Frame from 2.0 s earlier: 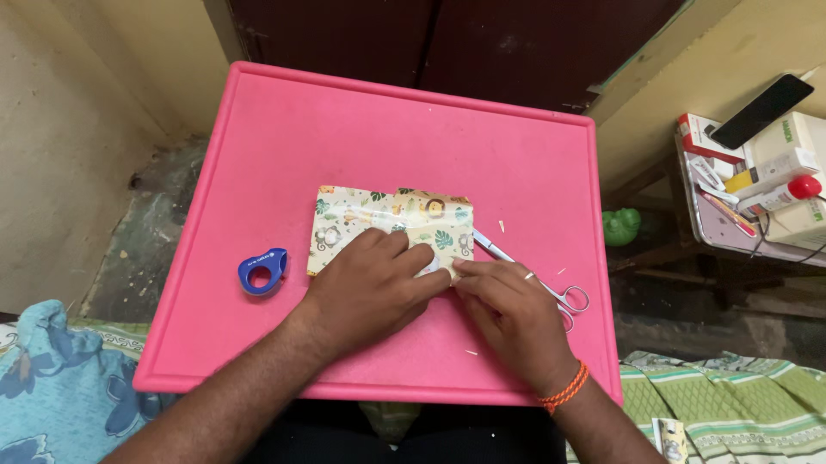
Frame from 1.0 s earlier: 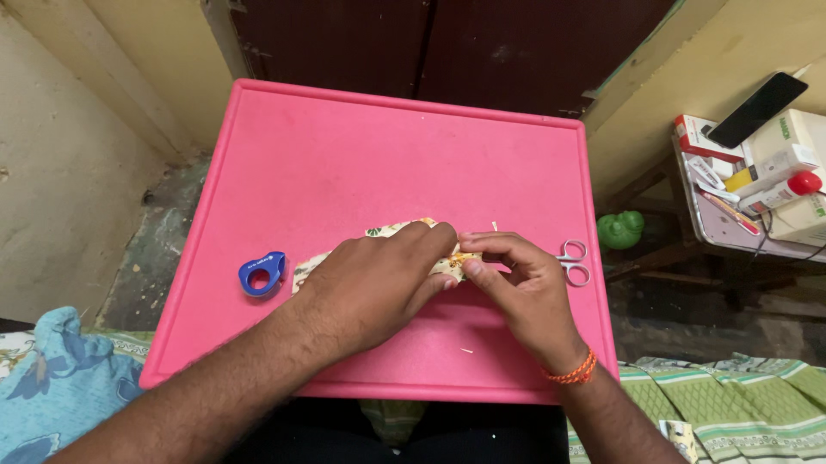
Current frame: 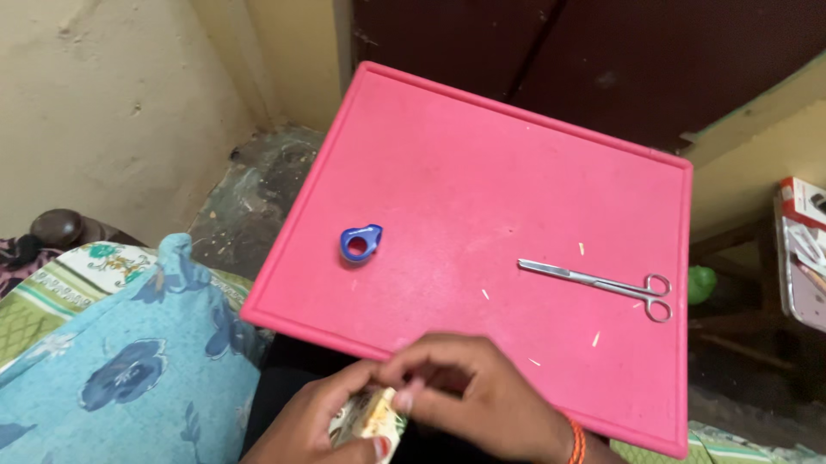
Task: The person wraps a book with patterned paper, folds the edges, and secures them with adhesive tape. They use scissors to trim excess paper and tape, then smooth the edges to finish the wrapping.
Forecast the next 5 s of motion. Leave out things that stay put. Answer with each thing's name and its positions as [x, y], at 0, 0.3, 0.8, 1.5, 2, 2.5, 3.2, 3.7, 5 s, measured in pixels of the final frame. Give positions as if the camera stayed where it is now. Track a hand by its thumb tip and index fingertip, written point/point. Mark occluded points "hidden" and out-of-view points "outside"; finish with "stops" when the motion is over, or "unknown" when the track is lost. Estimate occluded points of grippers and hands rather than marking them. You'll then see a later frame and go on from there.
book wrapped in animal-print paper: [369, 425] [291, 405] [318, 335] [389, 337] [385, 267] stops
blue tape dispenser: [360, 242] [360, 242] [390, 246] [472, 266] [483, 275] [503, 373] [490, 369] [489, 377] [524, 364]
left hand: [380, 448]/[399, 375] [291, 370]/[335, 310] [337, 256]/[363, 204] [433, 277]/[456, 207] [445, 284]/[504, 215] [492, 389]/[502, 356] [470, 389]/[493, 360] [468, 384]/[488, 363] [484, 367]/[525, 322]
right hand: [403, 403]/[389, 383] [401, 260]/[401, 225] [399, 268]/[401, 238] [480, 289]/[495, 257] [492, 301]/[506, 272] [515, 397]/[524, 369] [523, 395]/[516, 385] [537, 390]/[531, 392] [571, 329]/[592, 272]

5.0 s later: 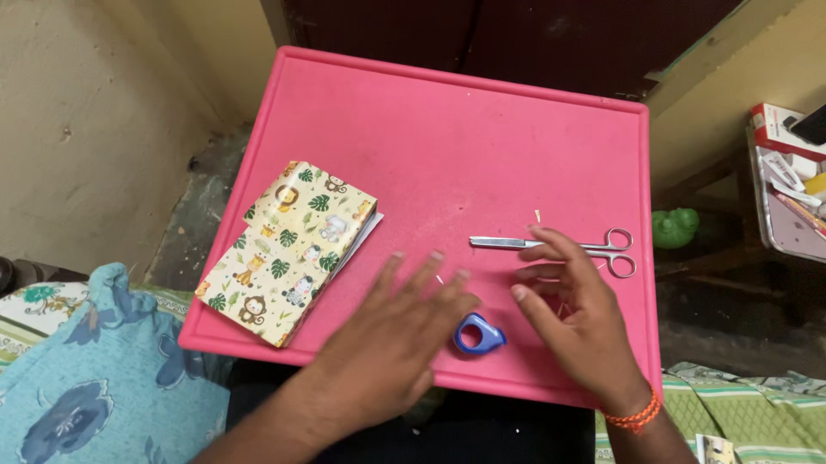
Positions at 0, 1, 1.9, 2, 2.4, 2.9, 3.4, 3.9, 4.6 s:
book wrapped in animal-print paper: [288, 253] [339, 261] [317, 241] [316, 240] [309, 238] [307, 237] [318, 235] [323, 233] [351, 225]
left hand: [429, 345]/[464, 293] [367, 272]/[370, 232] [337, 248]/[335, 223] [333, 247]/[333, 221] [339, 243]/[335, 220] [337, 243]/[337, 216] [340, 241]/[335, 216] [337, 243]/[334, 216] [365, 213]/[350, 211]
right hand: [518, 293]/[535, 230] [397, 271]/[419, 166] [399, 226]/[394, 200] [399, 236]/[397, 231] [377, 232]/[382, 236] [371, 233]/[390, 227] [376, 225]/[398, 206] [404, 216]/[410, 185] [409, 214]/[413, 190]

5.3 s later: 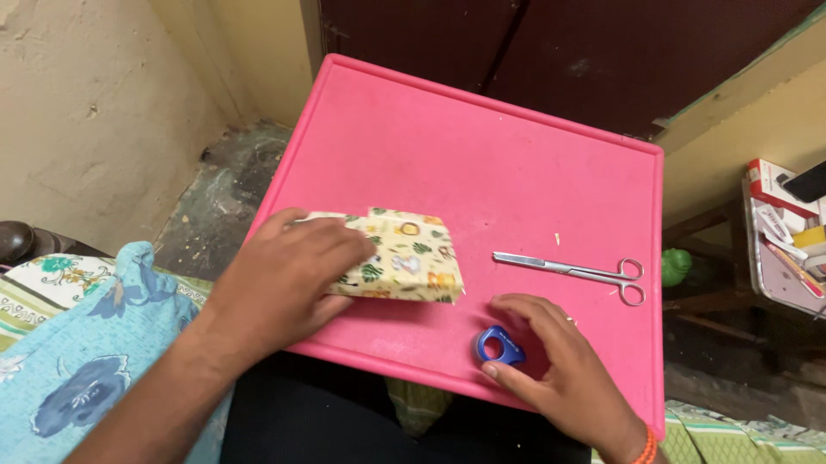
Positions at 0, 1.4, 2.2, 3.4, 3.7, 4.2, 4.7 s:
book wrapped in animal-print paper: [374, 255] [410, 224] [410, 224] [410, 224] [410, 224] [410, 224] [413, 207]
blue tape dispenser: [498, 348] [484, 352] [476, 363] [451, 401] [446, 372] [438, 331] [438, 331]
left hand: [351, 296]/[370, 247] [477, 390]/[494, 320] [471, 392]/[460, 353] [435, 420]/[438, 388] outside/[456, 457] [429, 367]/[426, 300] [409, 266]/[413, 233]
right hand: [488, 366]/[497, 300] [498, 377]/[507, 344] [494, 381]/[501, 360] [497, 389]/[490, 389] [490, 358]/[484, 362] [476, 309]/[476, 293] [443, 284]/[439, 270]

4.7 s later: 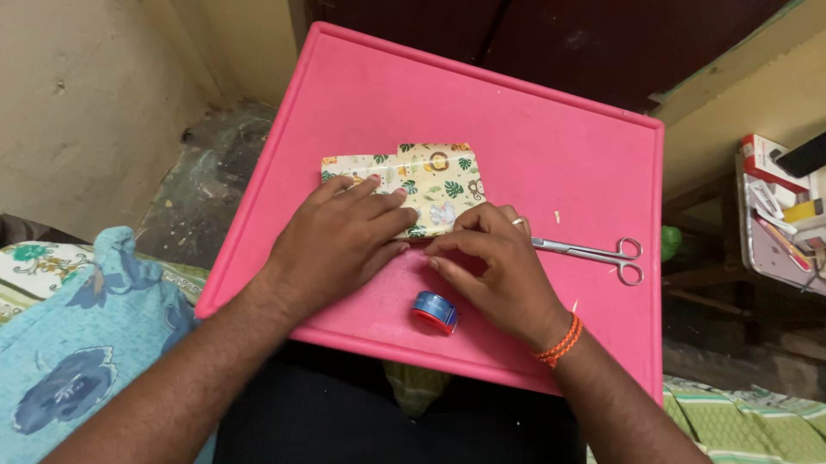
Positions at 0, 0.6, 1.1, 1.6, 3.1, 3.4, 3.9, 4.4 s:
left hand: [403, 250]/[407, 216] [419, 248]/[415, 206] [426, 245]/[422, 203] [427, 246]/[422, 209] [415, 241]/[409, 218] [398, 255]/[405, 218] [415, 250]/[404, 220] [318, 231]/[337, 167]
right hand: [438, 268]/[433, 254] [434, 246]/[435, 231] [439, 239]/[446, 232] [438, 233]/[479, 207] [465, 246]/[473, 223] [458, 256]/[465, 224] [429, 237]/[438, 221] [462, 241]/[474, 195]

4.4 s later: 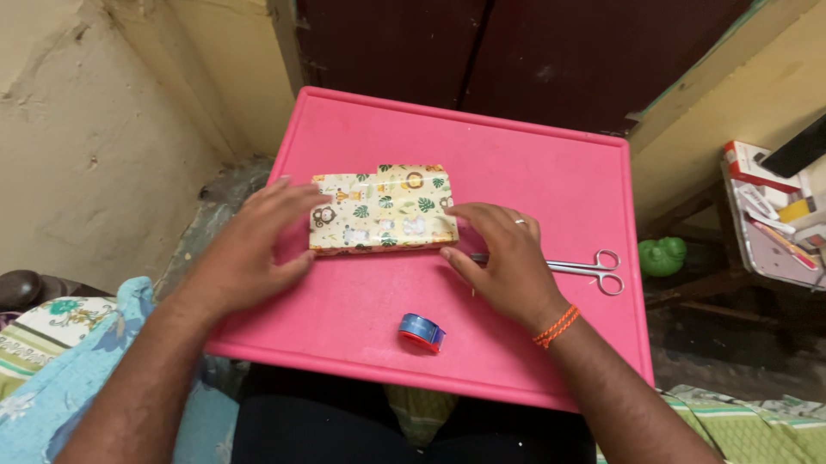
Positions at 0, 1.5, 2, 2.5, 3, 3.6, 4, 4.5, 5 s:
book wrapped in animal-print paper: [382, 210] [381, 222] [386, 245] [366, 225] [370, 220] [340, 191] [335, 200] [364, 196] [391, 183]
steel scissors: [558, 266] [558, 266] [558, 266] [558, 266] [558, 266] [557, 269] [543, 283] [539, 266] [539, 263]
left hand: [310, 257]/[323, 197] [346, 234]/[333, 195] [386, 227]/[357, 163] [370, 308]/[372, 230] [379, 286]/[404, 248] [318, 254]/[342, 213] [327, 243]/[345, 210] [361, 256]/[387, 242] [357, 249]/[312, 161]
right hand: [444, 257]/[451, 213] [455, 266]/[463, 216] [444, 296]/[444, 290] [417, 288]/[422, 281] [419, 286]/[423, 289] [593, 282]/[596, 264] [611, 318]/[607, 294] [576, 321]/[584, 294] [580, 328]/[583, 310]

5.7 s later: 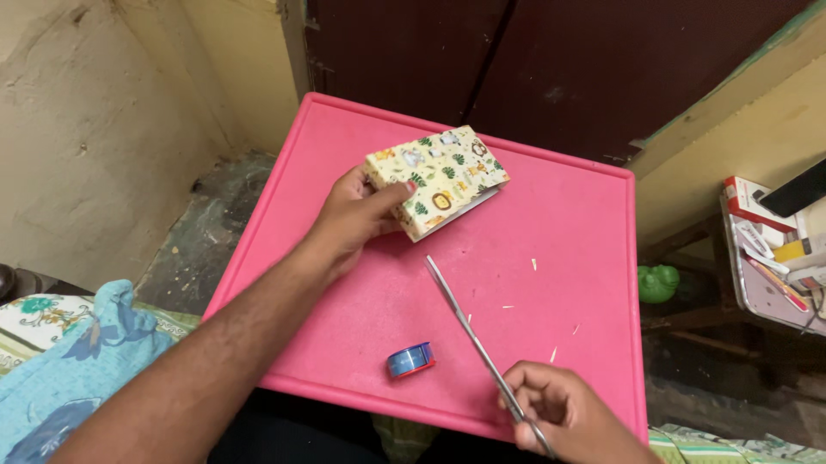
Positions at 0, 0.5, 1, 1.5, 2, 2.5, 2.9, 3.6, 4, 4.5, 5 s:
book wrapped in animal-print paper: [436, 180] [443, 181] [449, 186] [452, 187] [424, 157] [446, 125] [459, 134] [470, 141] [432, 138] [395, 165] [383, 185]
steel scissors: [480, 348] [478, 340] [476, 334] [477, 335] [480, 346] [479, 340] [470, 339] [460, 349] [522, 325] [569, 321] [527, 330]
left hand: [408, 182]/[402, 168] [428, 188]/[408, 160] [432, 195]/[414, 170] [432, 195]/[415, 171] [410, 174]/[381, 153] [386, 181]/[392, 153] [393, 191]/[398, 157] [401, 201]/[396, 155] [380, 183]/[385, 154] [326, 209]/[324, 159] [313, 218]/[316, 166]
right hand: [502, 438]/[502, 408] [491, 434]/[501, 397] [496, 431]/[504, 391] [496, 428]/[500, 401] [504, 440]/[505, 418] [550, 437]/[511, 439] [526, 432]/[504, 433] [496, 438]/[500, 437] [537, 407]/[534, 401] [618, 416]/[562, 403] [583, 442]/[533, 433]

